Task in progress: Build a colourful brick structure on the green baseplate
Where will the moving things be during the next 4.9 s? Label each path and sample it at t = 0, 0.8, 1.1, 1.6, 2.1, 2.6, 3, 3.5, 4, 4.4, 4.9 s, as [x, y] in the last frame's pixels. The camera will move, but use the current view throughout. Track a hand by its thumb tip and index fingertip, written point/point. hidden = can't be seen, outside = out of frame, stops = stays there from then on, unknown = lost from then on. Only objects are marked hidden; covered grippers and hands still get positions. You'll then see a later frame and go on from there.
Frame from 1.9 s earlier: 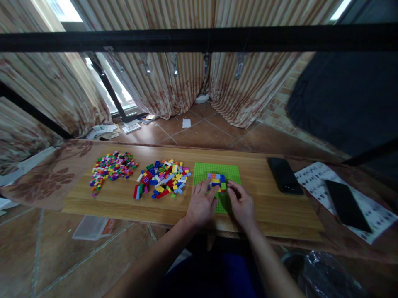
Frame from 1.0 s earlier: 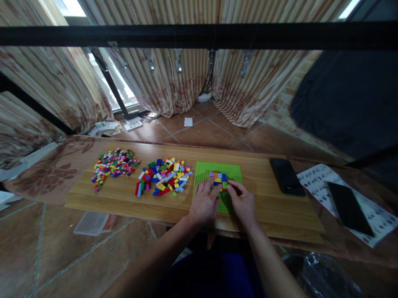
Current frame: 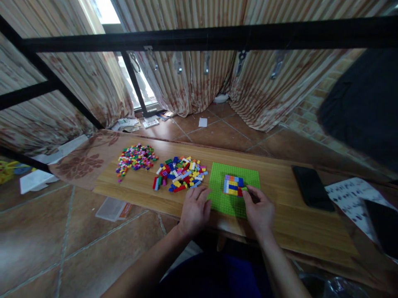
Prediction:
lime green brick: [244, 189] [244, 195] [244, 196] [240, 196] [243, 196] [248, 191] [241, 188] [240, 187] [240, 188] [241, 187] hidden
small pale brick: hidden hidden [194, 191] [204, 195] [226, 191] [226, 188] [228, 188] [227, 189] [228, 189] hidden hidden
left hand: [208, 201]/[212, 191] [189, 194]/[190, 193] [192, 196]/[194, 192] [203, 198]/[207, 194] [225, 195]/[229, 191] [225, 191]/[231, 188] [226, 193]/[232, 189] [225, 195]/[231, 190] [225, 197]/[232, 190] [227, 196]/[238, 185] [227, 199]/[239, 187]
right hand: [244, 191]/[246, 187] [245, 199]/[245, 194] [246, 200]/[245, 195] [243, 200]/[242, 194] [245, 202]/[244, 194] [251, 194]/[248, 189] [242, 190]/[242, 187] [240, 190]/[240, 188] [240, 189]/[239, 188] [247, 193]/[244, 188] [243, 185]/[240, 187]

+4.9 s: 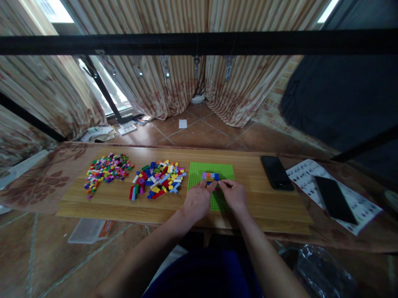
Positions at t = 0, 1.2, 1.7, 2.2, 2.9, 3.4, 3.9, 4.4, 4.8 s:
left hand: [206, 197]/[216, 184] [205, 196]/[211, 183] [213, 198]/[219, 182] [208, 192]/[213, 180] [210, 189]/[216, 178] [212, 189]/[217, 178] [213, 187]/[216, 178] [213, 187]/[215, 178] [210, 185]/[212, 176]
right hand: [219, 181]/[218, 183] [226, 186]/[222, 190] [218, 198]/[215, 195] [221, 190]/[218, 189] [222, 189]/[219, 188] [221, 189]/[218, 189] [222, 189]/[219, 189] [221, 188]/[219, 187] [227, 188]/[224, 188]

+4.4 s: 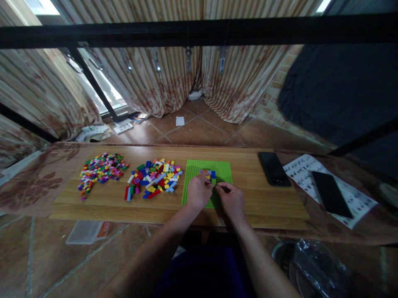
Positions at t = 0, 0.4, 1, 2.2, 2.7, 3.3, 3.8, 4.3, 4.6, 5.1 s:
long light blue brick: hidden hidden hidden hidden hidden hidden [168, 182] [187, 182] [198, 182] [216, 182]
left hand: [209, 185]/[211, 175] [206, 183]/[208, 174] [196, 204]/[200, 192] [205, 196]/[204, 167] [204, 191]/[207, 165] [201, 196]/[200, 173] [144, 197]/[142, 185] [142, 194]/[144, 182] [142, 193]/[144, 182] [168, 189]/[169, 178]
right hand: [218, 186]/[215, 185] [223, 186]/[221, 186] [228, 195]/[226, 189] [221, 195]/[221, 170] [213, 191]/[215, 168] [210, 191]/[215, 169] [186, 195]/[182, 185] [165, 179]/[159, 179] [163, 180]/[160, 180] [222, 185]/[219, 183]

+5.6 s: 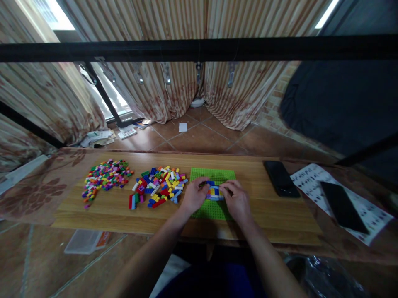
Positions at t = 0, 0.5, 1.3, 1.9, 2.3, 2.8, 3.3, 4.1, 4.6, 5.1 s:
long light blue brick: [215, 188] [217, 189] [216, 198] [216, 195] [211, 198] [170, 212] [168, 208] stops
long red brick: [159, 203] [159, 203] [159, 203] [159, 203] [159, 203] [159, 203] [169, 204] [189, 205] [215, 198] [217, 187]
left hand: [208, 185]/[211, 180] [205, 185]/[210, 180] [203, 193]/[207, 186] [204, 192]/[208, 186] [195, 197]/[198, 191] [154, 213]/[157, 205] [155, 206]/[158, 203] [183, 205]/[186, 210] [202, 195]/[204, 200] [208, 185]/[209, 180]
right hand: [222, 187]/[219, 189] [223, 189]/[221, 190] [222, 197]/[220, 199] [221, 192]/[220, 195] [218, 199]/[216, 200] [173, 211]/[173, 214] [176, 209]/[172, 210] [197, 210]/[191, 203] [223, 201]/[219, 198] [222, 189]/[220, 188]

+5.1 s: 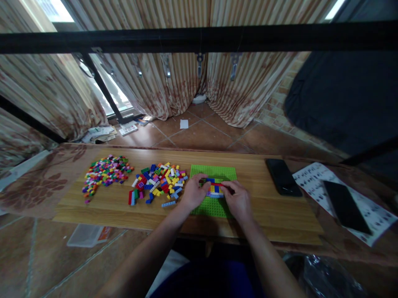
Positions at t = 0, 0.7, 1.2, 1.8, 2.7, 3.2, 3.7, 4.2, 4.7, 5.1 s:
left hand: [208, 183]/[209, 178] [210, 182]/[209, 179] [209, 182]/[209, 178] [209, 196]/[207, 185] [207, 199]/[208, 184] [206, 200]/[207, 184] [201, 200]/[205, 181] [203, 200]/[205, 182] [209, 198]/[206, 182] [209, 198]/[207, 182]
right hand: [222, 186]/[219, 186] [222, 181]/[222, 181] [223, 181]/[224, 181] [228, 183]/[225, 183] [230, 183]/[225, 180] stops

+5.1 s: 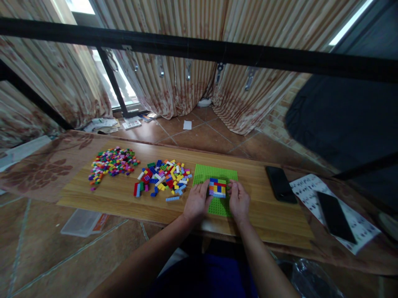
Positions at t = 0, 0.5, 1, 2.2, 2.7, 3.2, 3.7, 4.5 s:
long white brick: hidden hidden hidden hidden [189, 189] [213, 209] [225, 189] [188, 207]
left hand: [211, 197]/[211, 181] [211, 196]/[210, 182] [209, 200]/[212, 185] [156, 184]/[157, 177] [188, 192]/[190, 189] [212, 205]/[213, 209] [207, 188]/[209, 187] [165, 200]/[166, 194]
right hand: [236, 184]/[229, 181] [235, 183]/[228, 181] [235, 184]/[229, 182] [233, 185]/[228, 183] [232, 182]/[229, 179] [216, 212]/[212, 206] [229, 193]/[226, 189] [194, 210]/[190, 207]

